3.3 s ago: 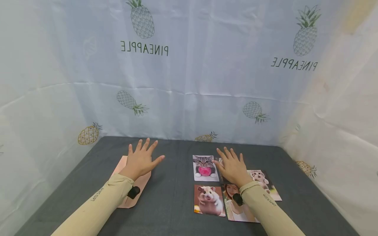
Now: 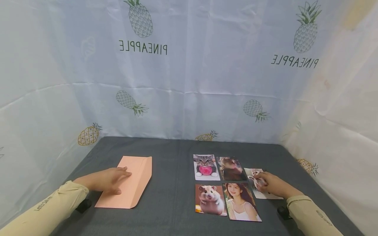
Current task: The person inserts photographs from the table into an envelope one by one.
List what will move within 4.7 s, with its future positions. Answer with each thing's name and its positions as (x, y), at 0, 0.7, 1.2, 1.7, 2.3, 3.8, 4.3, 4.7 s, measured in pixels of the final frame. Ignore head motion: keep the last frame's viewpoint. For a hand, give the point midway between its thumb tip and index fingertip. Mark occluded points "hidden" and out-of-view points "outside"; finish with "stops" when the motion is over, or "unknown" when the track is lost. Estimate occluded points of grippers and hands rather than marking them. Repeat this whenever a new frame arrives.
pink envelope: (127, 182) (141, 181) (152, 181) (161, 182) (168, 181) hidden (170, 183) (170, 183)
left hand: (123, 187) (137, 186) (149, 187) (158, 187) (164, 187) unknown
right hand: (258, 186) (258, 187) (258, 187) (258, 187) (258, 187) (258, 186) (258, 185) (258, 178)

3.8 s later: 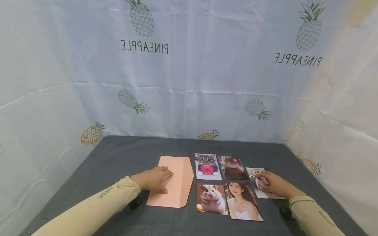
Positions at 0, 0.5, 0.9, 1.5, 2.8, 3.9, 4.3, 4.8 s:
white kitten photo: (263, 184) (263, 184) (263, 184) (263, 184) (265, 182) (253, 165) (234, 164) (210, 173)
right hand: (259, 186) (260, 185) (260, 178) (271, 173) (270, 176) (259, 155) (241, 155) (217, 164)

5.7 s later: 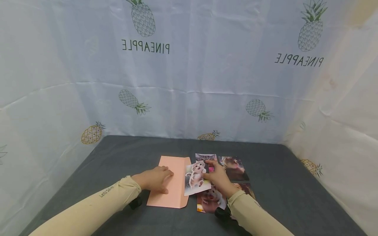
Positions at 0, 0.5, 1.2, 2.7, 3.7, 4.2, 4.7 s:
white kitten photo: (197, 178) (194, 177) (191, 176) (189, 175) stops
right hand: (203, 170) (200, 170) (198, 168) (195, 168) (199, 175) stops

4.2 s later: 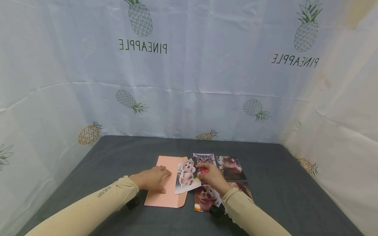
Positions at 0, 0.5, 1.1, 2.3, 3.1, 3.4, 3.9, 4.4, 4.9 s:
white kitten photo: (187, 176) (186, 176) (183, 176) (181, 178) (179, 180) stops
right hand: (196, 174) (195, 174) (191, 175) (183, 178) (179, 180) (179, 181) stops

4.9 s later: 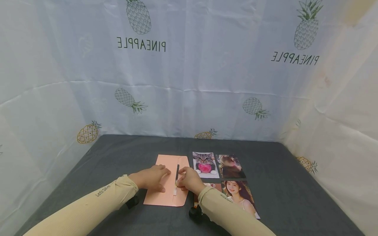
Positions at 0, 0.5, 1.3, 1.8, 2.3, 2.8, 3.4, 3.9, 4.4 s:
right hand: (176, 182) (176, 182) (176, 182) (180, 172) (205, 160) (232, 168) (250, 182) (248, 188) (248, 189)

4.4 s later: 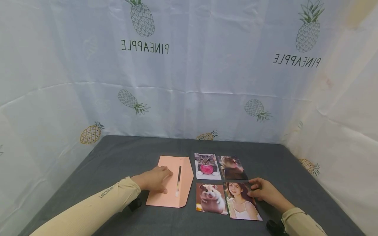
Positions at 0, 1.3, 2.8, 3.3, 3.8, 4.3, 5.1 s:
photo of woman in white top: (242, 201) (243, 199) (234, 178) (211, 175) (197, 171) (192, 173) (190, 174)
right hand: (250, 191) (250, 192) (244, 168) (222, 162) (207, 158) (201, 160) (199, 160)

